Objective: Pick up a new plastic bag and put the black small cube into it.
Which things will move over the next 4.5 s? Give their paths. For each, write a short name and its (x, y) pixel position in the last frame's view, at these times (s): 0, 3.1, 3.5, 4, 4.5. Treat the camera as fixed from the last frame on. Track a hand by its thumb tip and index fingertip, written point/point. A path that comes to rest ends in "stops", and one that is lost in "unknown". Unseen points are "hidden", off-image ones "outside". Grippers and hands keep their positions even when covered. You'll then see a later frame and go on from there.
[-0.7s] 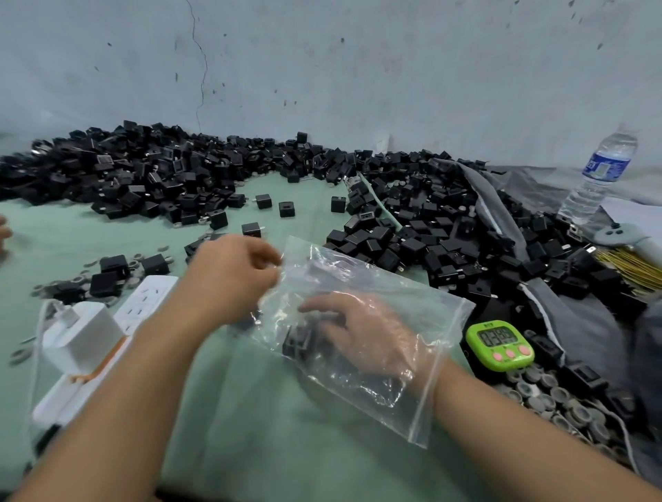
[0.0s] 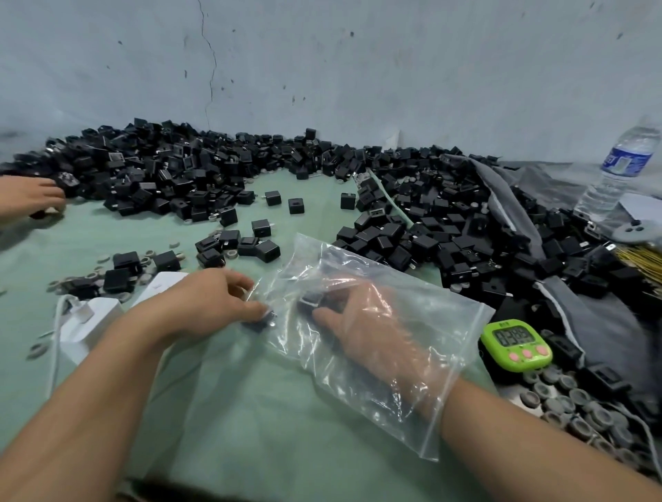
clear plastic zip bag: (367, 336) (357, 337) (352, 316) (344, 316) (345, 314)
small black cube charger: (259, 319) (235, 325) (234, 327) (229, 331) hidden
small black cube charger: (313, 301) (253, 297) stops
left hand: (270, 306)/(256, 291) (251, 316)/(262, 294) (251, 313)/(253, 280) (251, 314)/(251, 274) (256, 298)/(244, 285)
right hand: (310, 308)/(317, 300) (366, 337)/(336, 340) (474, 284)/(457, 270) (465, 280)/(441, 257) (463, 287)/(444, 281)

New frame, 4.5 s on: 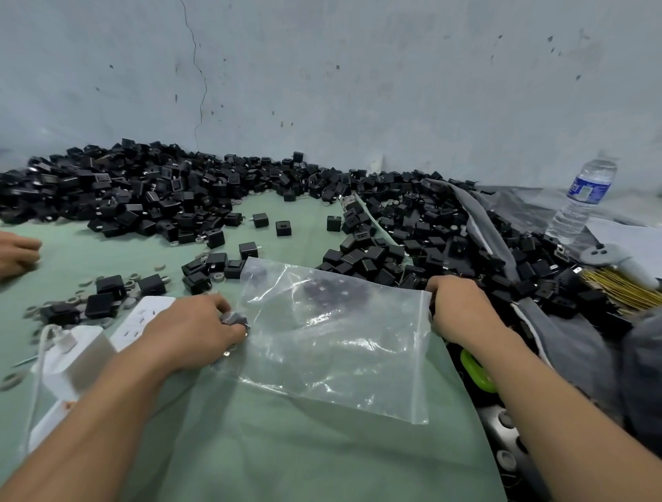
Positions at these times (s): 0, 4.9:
clear plastic zip bag: (331, 336) (345, 371)
left hand: (242, 322)/(231, 309) (263, 350)/(275, 279)
right hand: (444, 309)/(426, 303) (299, 365)/(259, 333)

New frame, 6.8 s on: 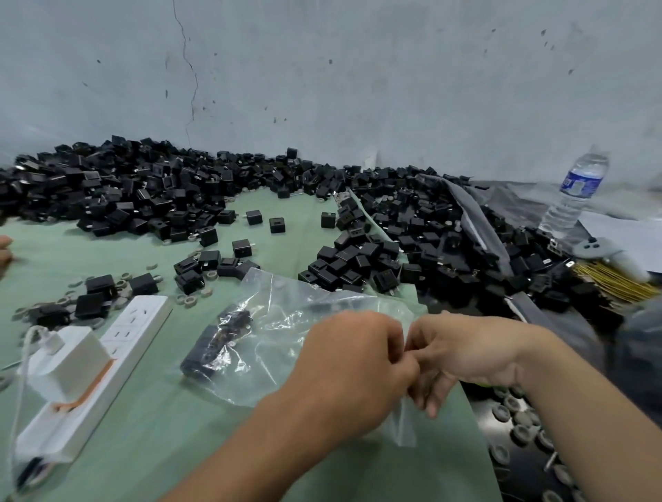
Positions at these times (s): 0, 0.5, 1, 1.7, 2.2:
clear plastic zip bag: (295, 342) (321, 352) (358, 376) (362, 371) (353, 362)
left hand: (412, 351)/(387, 361) (458, 374)/(441, 389) (262, 309)/(256, 303) (279, 313)/(277, 274) (273, 311)/(277, 276)

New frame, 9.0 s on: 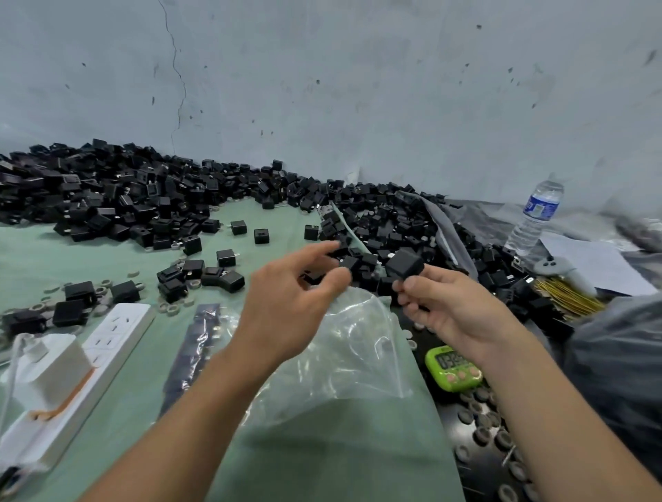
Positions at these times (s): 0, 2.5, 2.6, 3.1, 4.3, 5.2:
clear plastic zip bag: (316, 357) (313, 370) (311, 370) (317, 363) (306, 361) (301, 352)
small black cube charger: (404, 265) hidden hidden hidden hidden (266, 312)
small black cube charger: hidden hidden hidden (286, 293) (282, 286) (425, 309)
left hand: (348, 269)/(344, 237) (234, 294)/(253, 293) (236, 292)/(255, 294) (270, 315)/(264, 280) (274, 317)/(264, 278) (389, 346)/(379, 346)

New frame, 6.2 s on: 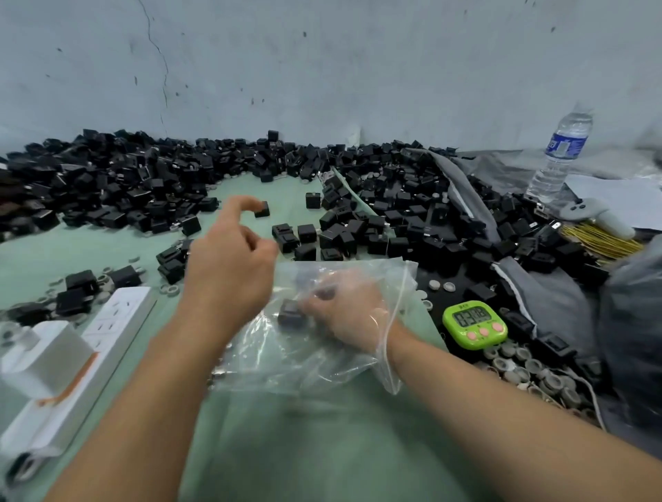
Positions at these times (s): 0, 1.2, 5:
small black cube charger: (293, 315) (256, 292) (243, 313)
left hand: (275, 246)/(281, 217) (256, 306)/(265, 253) (244, 324)/(232, 281)
right hand: (292, 295)/(299, 311) (285, 316)/(263, 301) (311, 323)/(290, 317)

